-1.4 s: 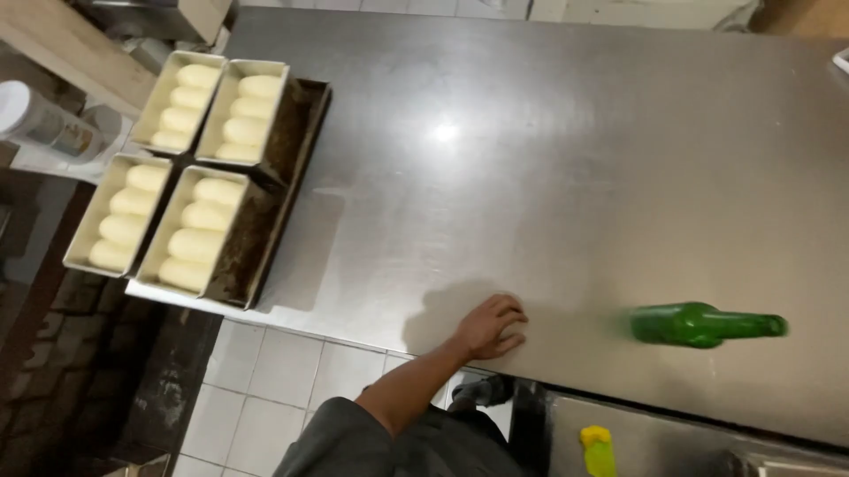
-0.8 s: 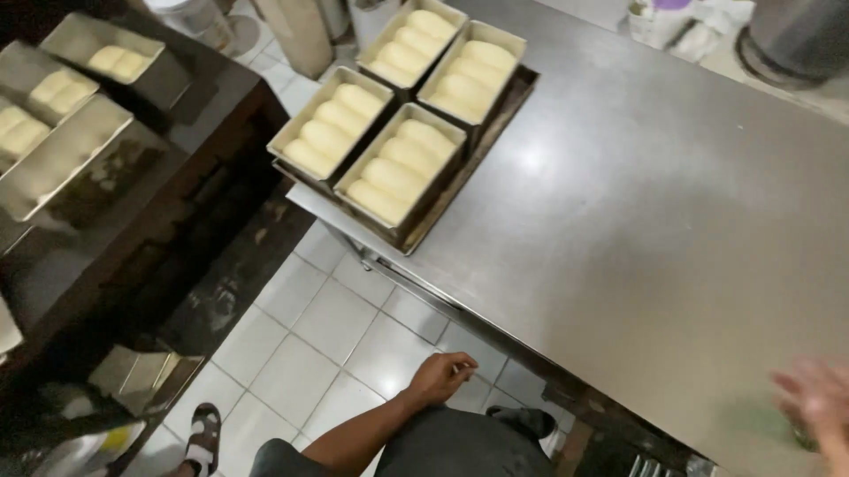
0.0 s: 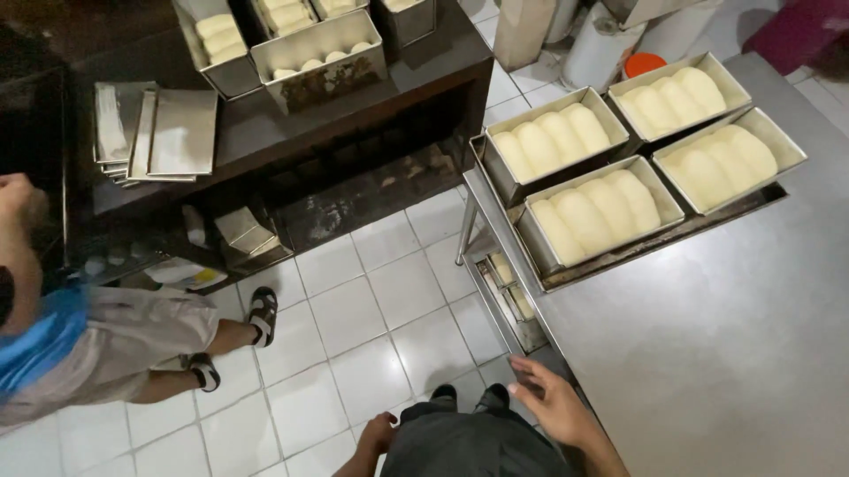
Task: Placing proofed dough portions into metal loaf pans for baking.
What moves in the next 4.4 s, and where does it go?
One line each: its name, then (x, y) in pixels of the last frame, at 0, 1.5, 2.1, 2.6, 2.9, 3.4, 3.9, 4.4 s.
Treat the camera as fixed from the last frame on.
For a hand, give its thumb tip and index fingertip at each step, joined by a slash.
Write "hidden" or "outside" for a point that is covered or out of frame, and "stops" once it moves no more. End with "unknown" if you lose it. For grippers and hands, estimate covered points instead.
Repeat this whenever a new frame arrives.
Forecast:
left hand: (401, 416)/(395, 411) (392, 384)/(388, 376) (379, 371)/(377, 361) (371, 374)/(371, 364) (367, 366)/(367, 357) (355, 376)/(353, 368) (356, 378)/(354, 371) (346, 388)/(344, 380)
right hand: (513, 380)/(514, 351) (520, 457)/outside outside (479, 458)/(481, 464) (476, 450)/(479, 456) (477, 450)/(481, 455) (480, 447)/(482, 450) (479, 454)/(482, 457)

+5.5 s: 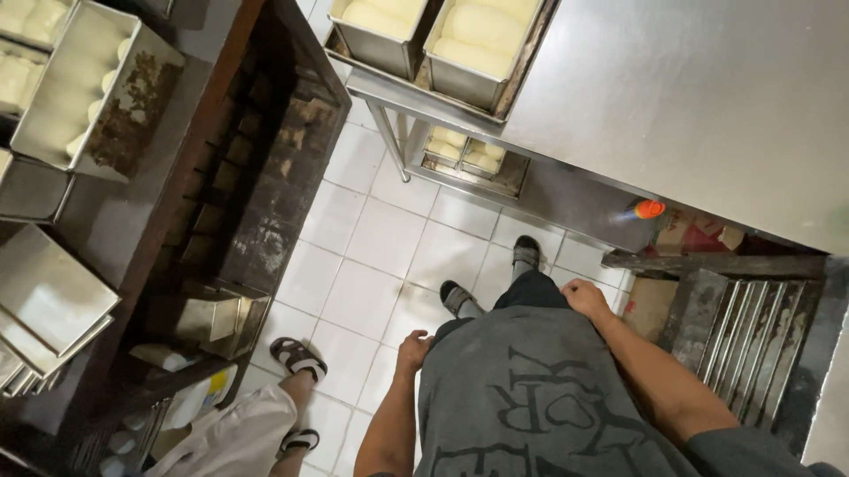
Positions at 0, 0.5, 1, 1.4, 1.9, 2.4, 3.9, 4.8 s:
left hand: (434, 336)/(425, 333) (437, 338)/(429, 333) (452, 340)/(442, 334) (491, 351)/(487, 344) (507, 362)/(499, 361) (499, 370)/(493, 366) (427, 324)/(419, 320) (429, 353)/(419, 352)
right hand: (562, 289)/(565, 288) (574, 297)/(577, 296) (583, 316)/(584, 316) (609, 371)/(610, 373) (605, 390)/(605, 391) (601, 382)/(602, 382) (527, 272)/(531, 271) (529, 292)/(532, 289)

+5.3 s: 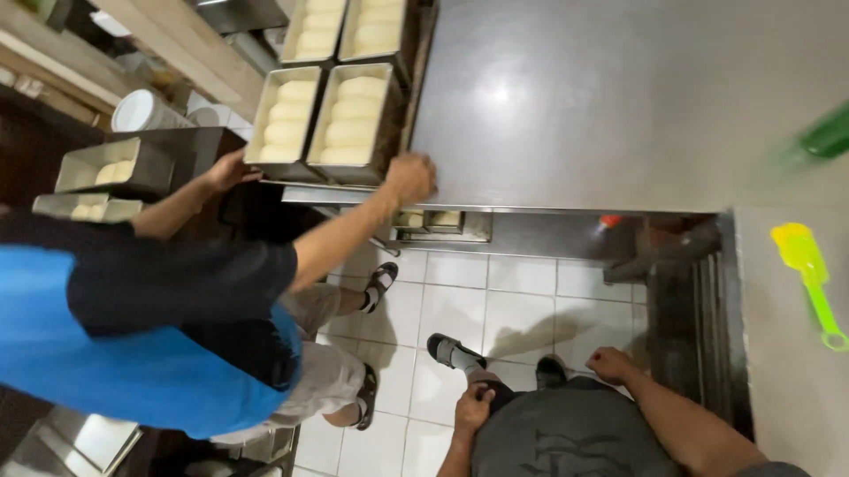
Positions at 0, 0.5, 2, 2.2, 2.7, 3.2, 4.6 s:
left hand: (488, 387)/(482, 382) (514, 408)/(507, 406) (478, 371)/(472, 375) (452, 356)/(448, 361) (377, 338)/(377, 342) (269, 312)/(272, 312) (98, 345)/(104, 347)
right hand: (582, 361)/(589, 359) (612, 377)/(615, 376) (607, 332)/(609, 335) (563, 300)/(566, 305) (403, 263)/(408, 260) (293, 256)/(299, 257) (189, 216)/(203, 218)

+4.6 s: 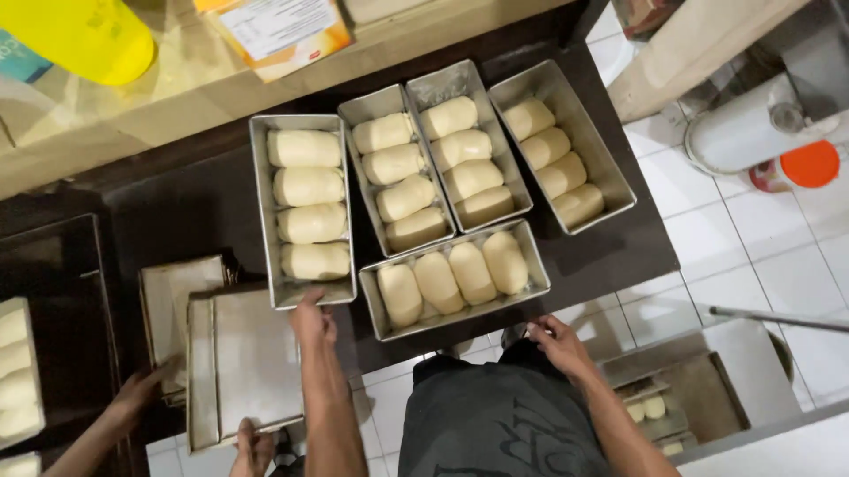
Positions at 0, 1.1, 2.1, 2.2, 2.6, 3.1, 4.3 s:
metal loaf pan with four dough rolls: (305, 209) (671, 386) outside outside outside outside outside
left hand: (320, 293)/(320, 290) (543, 409)/(539, 384) outside outside outside outside outside
right hand: (532, 329)/(531, 327) (580, 428)/(576, 411) outside outside outside outside outside

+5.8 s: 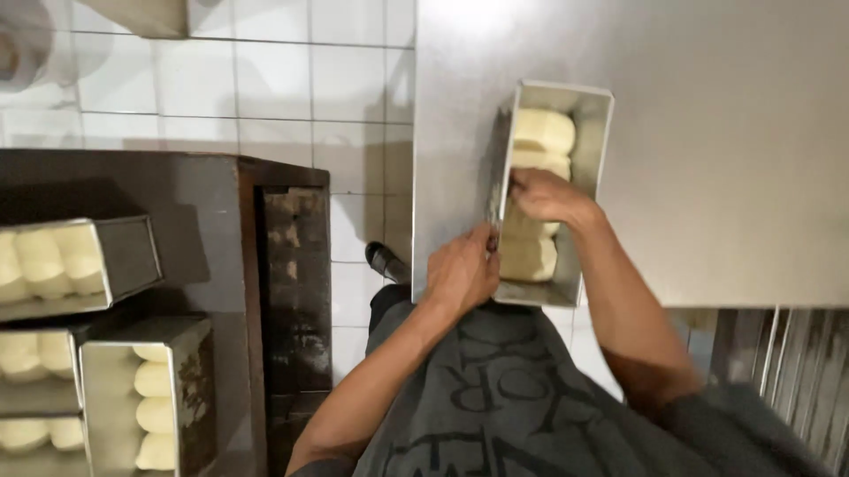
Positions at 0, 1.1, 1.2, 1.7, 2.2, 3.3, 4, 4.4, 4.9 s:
metal loaf pan with four dough rolls: (547, 195) (550, 199) (558, 192) (561, 196) (558, 199) (561, 198) (522, 198) (535, 205) (535, 203)
left hand: (496, 249)/(491, 233) (501, 253)/(495, 235) (504, 255)/(499, 236) (510, 255)/(502, 237) (502, 252)/(498, 235) (543, 205)/(557, 166) (523, 156)/(517, 144) (491, 210)/(486, 202) (497, 219)/(487, 216)
right hand: (516, 193)/(507, 185) (536, 198)/(540, 193) (535, 219)/(540, 217) (518, 273)/(525, 274) (513, 202)/(508, 194) (523, 229)/(518, 224) (572, 258)/(567, 258) (560, 187)/(553, 186) (497, 152)/(500, 153)

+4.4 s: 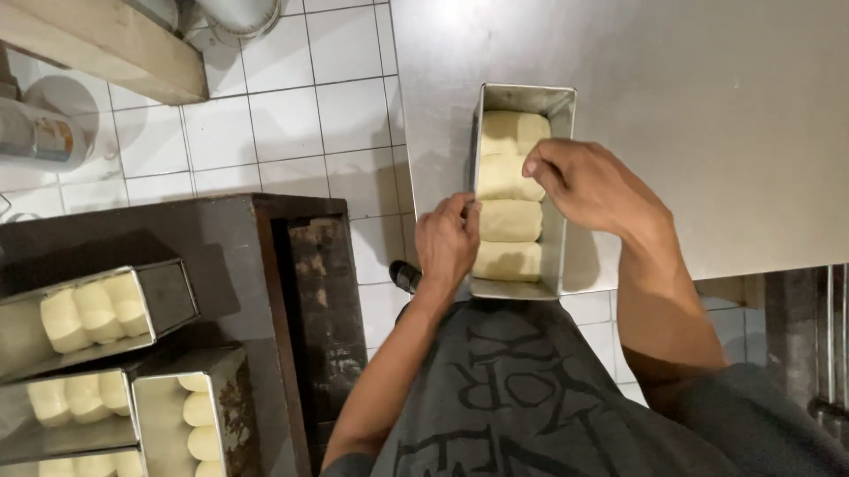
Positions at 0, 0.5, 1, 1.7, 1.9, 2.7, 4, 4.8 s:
metal loaf pan with four dough rolls: (520, 193) (519, 192) (517, 190) (525, 194) (522, 189) (536, 188) (530, 197) (537, 202)
left hand: (477, 205)/(472, 199) (485, 213)/(476, 211) (481, 210)/(471, 206) (489, 216)/(478, 214) (491, 217)/(480, 216) (494, 214)/(483, 211) stops
right hand: (534, 170)/(530, 171) (484, 152)/(487, 153) (500, 139)/(497, 134) (528, 252)/(537, 253) (536, 271)/(537, 272) (500, 193)/(499, 189) (523, 229)/(538, 231) (509, 263)/(503, 255)

